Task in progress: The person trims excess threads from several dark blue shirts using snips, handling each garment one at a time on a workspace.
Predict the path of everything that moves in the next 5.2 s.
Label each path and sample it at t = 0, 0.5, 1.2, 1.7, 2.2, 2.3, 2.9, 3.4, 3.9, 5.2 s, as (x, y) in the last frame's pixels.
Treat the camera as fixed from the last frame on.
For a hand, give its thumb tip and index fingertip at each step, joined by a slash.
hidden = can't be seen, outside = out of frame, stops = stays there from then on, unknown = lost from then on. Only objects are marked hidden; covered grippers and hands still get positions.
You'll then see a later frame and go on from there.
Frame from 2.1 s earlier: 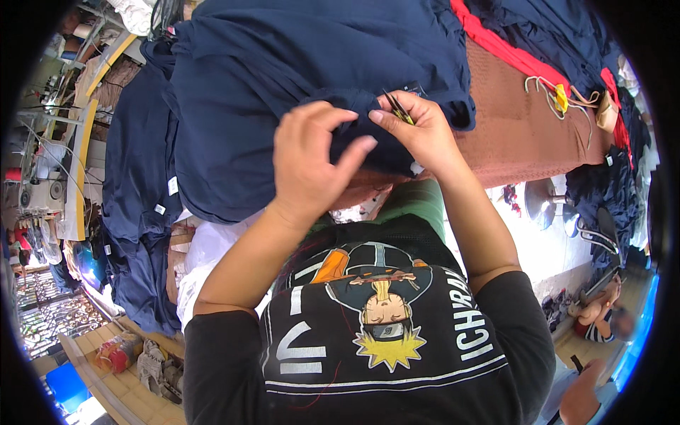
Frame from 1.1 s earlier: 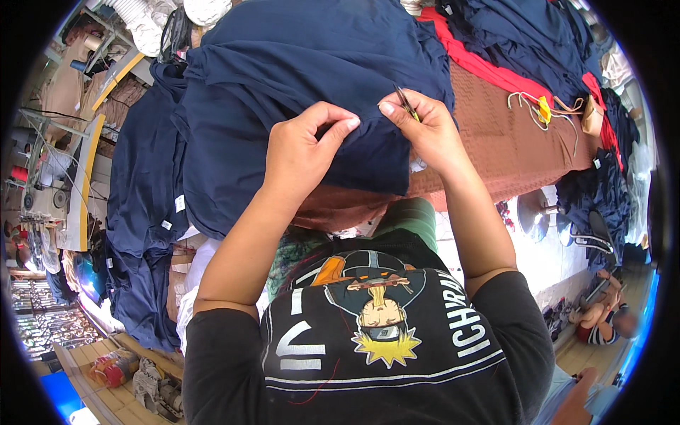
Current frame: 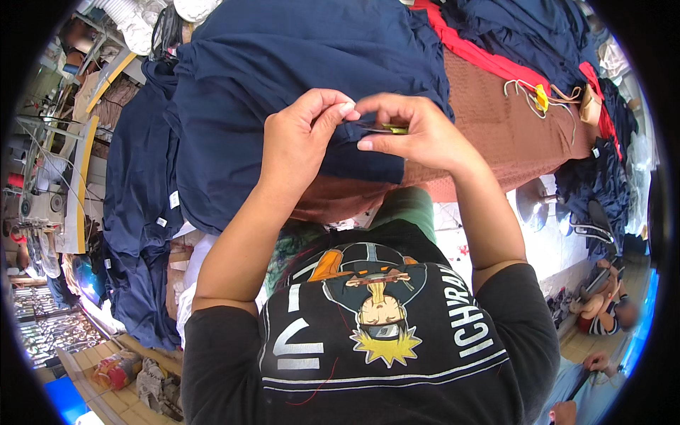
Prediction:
yellow and black thread snips: (385, 130) (405, 125) (407, 114) (398, 116) (415, 118) (421, 113) (420, 120) (413, 115) (400, 117) (404, 123)
left hand: (344, 104)/(345, 102) (329, 128)/(334, 114) (356, 134)/(350, 121) (359, 143)/(354, 126) (372, 156)/(374, 128) (378, 173)/(384, 143) (360, 127)/(356, 105) (357, 117)/(349, 104) (354, 121)/(349, 104) (347, 129)/(352, 140)
right hand: (364, 139)/(365, 119) (376, 127)/(378, 110) (388, 127)/(392, 104) (390, 130)/(390, 111) (386, 119)/(381, 102) (388, 113)/(384, 100) (379, 114)/(380, 104) (390, 126)/(401, 99) (384, 126)/(393, 106) (376, 123)/(374, 103)

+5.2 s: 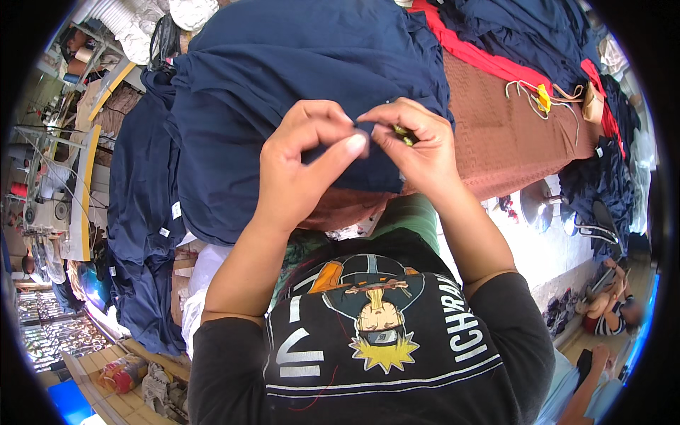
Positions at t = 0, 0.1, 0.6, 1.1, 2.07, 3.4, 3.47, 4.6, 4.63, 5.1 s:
yellow and black thread snips: (402, 133) (421, 125) (442, 134) (427, 136) (448, 112) (413, 136) (410, 137) hidden hidden hidden
dark blue shirt: (282, 106) (285, 109) (282, 110) (283, 116) (285, 117) (275, 114) (274, 114) (309, 140) (315, 138) (319, 136)
left hand: (340, 145)/(347, 155) (261, 189)/(318, 211) (354, 137)/(347, 131) (354, 143)/(346, 102) (363, 147)/(349, 106) (367, 121)/(372, 118) (366, 121)/(372, 117) unknown
right hand: (373, 134)/(370, 113) (389, 122)/(385, 104) (417, 124)/(418, 107) (396, 134)/(396, 117) (414, 110)/(408, 112) (397, 145)/(399, 132) (396, 146)/(399, 133) (448, 94)/(451, 86) (452, 93)/(456, 85) (446, 91)/(449, 80)

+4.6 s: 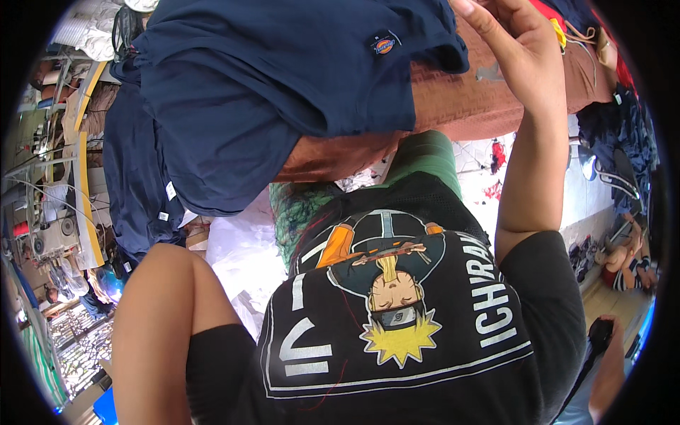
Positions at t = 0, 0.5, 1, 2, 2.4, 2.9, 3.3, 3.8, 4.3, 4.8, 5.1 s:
yellow and black thread snips: hidden hidden hidden (385, 4) outside hidden outside (336, 32) (417, 42) (365, 41) (370, 34)
dark blue shirt: (287, 85) (287, 81) (280, 93) (238, 57) (228, 50) (262, 77) (252, 90) (261, 75) (269, 89) (233, 85) (238, 82)
right hand: (456, 4)/outside outside (441, 24)/(441, 8) (342, 11)/(351, 28) (341, 2)/(354, 24) unknown

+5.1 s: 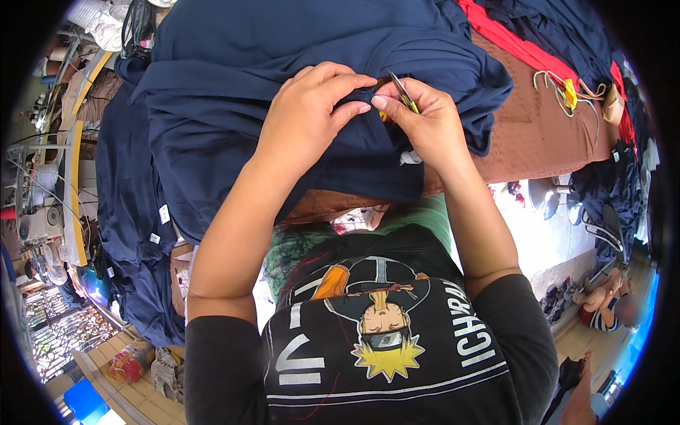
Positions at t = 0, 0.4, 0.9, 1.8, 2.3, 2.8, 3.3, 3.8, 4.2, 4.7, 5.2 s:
yellow and black thread snips: (405, 96) (415, 92) (418, 99) (395, 65) (404, 113) (398, 114) (397, 127) (399, 131) (394, 115) (392, 118) (414, 124)
dark blue shirt: (260, 117) (264, 118) (253, 127) (256, 129) (254, 140) (243, 142) (250, 136) (242, 138) (239, 141) (228, 148) (307, 149)
left hand: (359, 108)/(367, 79) (368, 102)/(365, 87) (355, 96)/(350, 97) (362, 113)/(355, 105) (357, 98)/(350, 103) (343, 118)/(341, 106) (349, 130)/(341, 103) (342, 113)/(333, 115) (344, 110)/(335, 113) (333, 118)/(326, 119) (262, 164)/(253, 170)
right hand: (376, 99)/(375, 100) (387, 91)/(382, 92) (399, 104)/(397, 82) (378, 69)/(381, 55) (394, 121)/(388, 105) (393, 118)/(389, 104) (368, 138)/(371, 125) (378, 143)/(383, 123) (376, 129)/(388, 110) (378, 126)/(382, 110) (380, 135)/(388, 120)

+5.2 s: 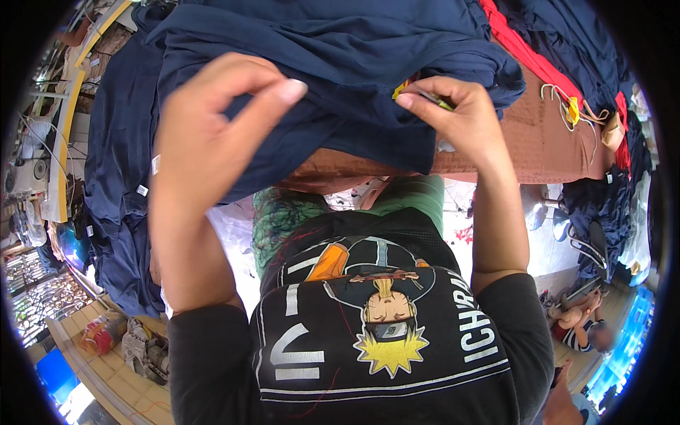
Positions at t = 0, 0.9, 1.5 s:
yellow and black thread snips: (433, 99) (408, 121) (370, 104)
dark blue shirt: (324, 106) (312, 85) (304, 78)
left hand: (292, 95)/(278, 104) (316, 101)/(322, 106) (316, 100)/(320, 99)
right hand: (401, 102)/(408, 93) (387, 127)/(395, 104) (365, 113)/(366, 93)

